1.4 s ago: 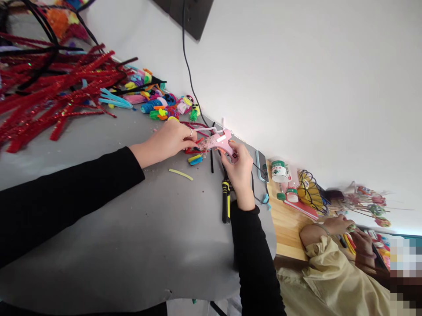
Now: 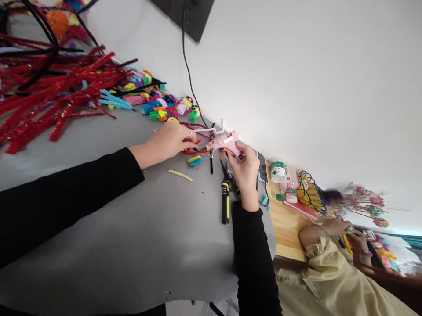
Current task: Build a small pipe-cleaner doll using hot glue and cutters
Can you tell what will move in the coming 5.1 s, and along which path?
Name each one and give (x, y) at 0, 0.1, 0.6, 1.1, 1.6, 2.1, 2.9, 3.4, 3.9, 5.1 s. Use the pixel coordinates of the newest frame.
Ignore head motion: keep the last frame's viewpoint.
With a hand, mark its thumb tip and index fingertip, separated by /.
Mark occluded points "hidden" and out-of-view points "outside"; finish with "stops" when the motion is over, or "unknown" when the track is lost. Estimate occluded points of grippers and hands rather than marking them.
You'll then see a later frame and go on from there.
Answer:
pink hot glue gun: (226, 142) (227, 142) (228, 143) (231, 143) (233, 143) (244, 145) (240, 151) stops
short red pipe cleaner: (194, 151) (194, 151) (195, 151) (196, 151) (196, 151) (202, 144) (211, 152) (212, 153) (212, 153) (210, 160)
left hand: (196, 143)/(191, 148) (197, 143)/(191, 148) (196, 143)/(191, 149) (195, 144)/(189, 148) (195, 144)/(189, 147) (200, 134)/(197, 139) (211, 139)/(200, 142) (213, 144)/(203, 145) (215, 145)/(203, 146) (212, 152)/(203, 155)
right hand: (229, 153)/(232, 147) (230, 152)/(233, 146) (232, 153)/(234, 147) (234, 153)/(237, 148) (236, 154)/(239, 148) (246, 152)/(252, 149) (206, 160)/(205, 159) (210, 157)/(209, 158) (210, 157)/(211, 160) (217, 166)/(209, 163)

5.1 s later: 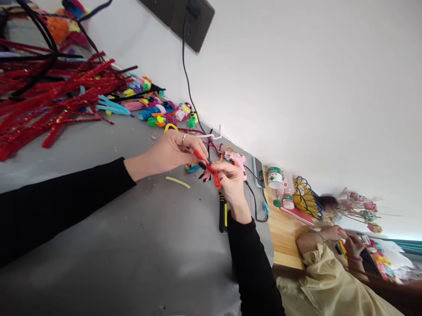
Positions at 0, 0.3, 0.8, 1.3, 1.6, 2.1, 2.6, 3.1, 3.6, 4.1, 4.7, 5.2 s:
short red pipe cleaner: (209, 168) (209, 166) (208, 160) (210, 153) (211, 150) (211, 150) (210, 156) (210, 157) stops
left hand: (211, 161)/(202, 163) (213, 162)/(204, 162) (216, 160)/(204, 160) (205, 138)/(206, 145) (209, 160)/(210, 143) (209, 157)/(211, 139) (204, 151)/(207, 148) (204, 149)/(206, 149) (204, 146)/(205, 150) (206, 145)/(204, 150) (209, 153)/(206, 156) (207, 158)/(210, 158)
right hand: (216, 174)/(207, 170) (212, 175)/(208, 170) (214, 172)/(209, 168) (215, 163)/(212, 164) (214, 161)/(214, 161) (213, 162)/(212, 163) (212, 163)/(210, 163) stops

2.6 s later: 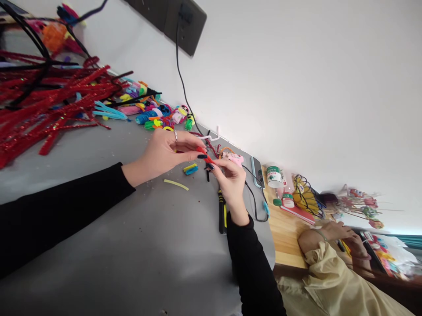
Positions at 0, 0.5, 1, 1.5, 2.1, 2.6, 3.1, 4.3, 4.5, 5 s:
left hand: (201, 152)/(204, 150) (201, 151)/(203, 151) (200, 148)/(202, 152) (203, 147)/(201, 152) (206, 155)/(203, 158) (204, 159)/(207, 160) (203, 160)/(208, 164) (202, 154)/(207, 159) stops

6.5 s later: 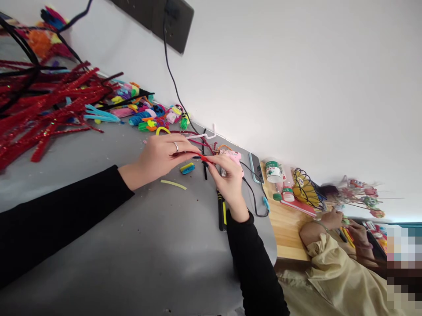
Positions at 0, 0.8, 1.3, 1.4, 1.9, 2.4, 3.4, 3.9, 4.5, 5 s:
short red pipe cleaner: (201, 157) (201, 157) (200, 156) (200, 156) (200, 156) (201, 156) (203, 157) (204, 157) (200, 156) (202, 168)
left hand: (197, 153)/(201, 154) (197, 153)/(200, 156) (197, 154)/(200, 156) (197, 154)/(200, 155) (197, 154)/(201, 155) (197, 154)/(201, 156) (199, 154)/(201, 155) (198, 154)/(200, 156) (197, 155)/(202, 156) (202, 164)/(210, 164)

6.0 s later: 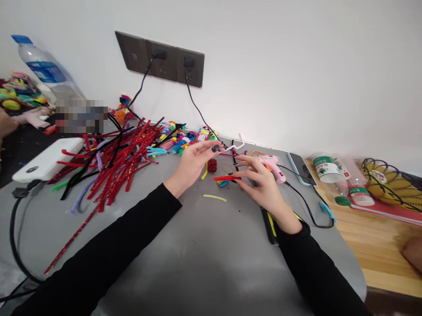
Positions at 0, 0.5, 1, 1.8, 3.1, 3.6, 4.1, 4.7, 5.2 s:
short red pipe cleaner: (227, 178) (240, 167) (241, 163) (239, 164) (235, 170) stops
left hand: (219, 149)/(220, 147) (225, 171)/(230, 171) (217, 146)/(212, 149) (220, 163)/(223, 162) (228, 168)/(233, 170) stops
right hand: (237, 177)/(231, 178) (247, 170)/(243, 169) (248, 168)/(243, 165) (246, 169)/(241, 168) (238, 172)/(234, 170) stops

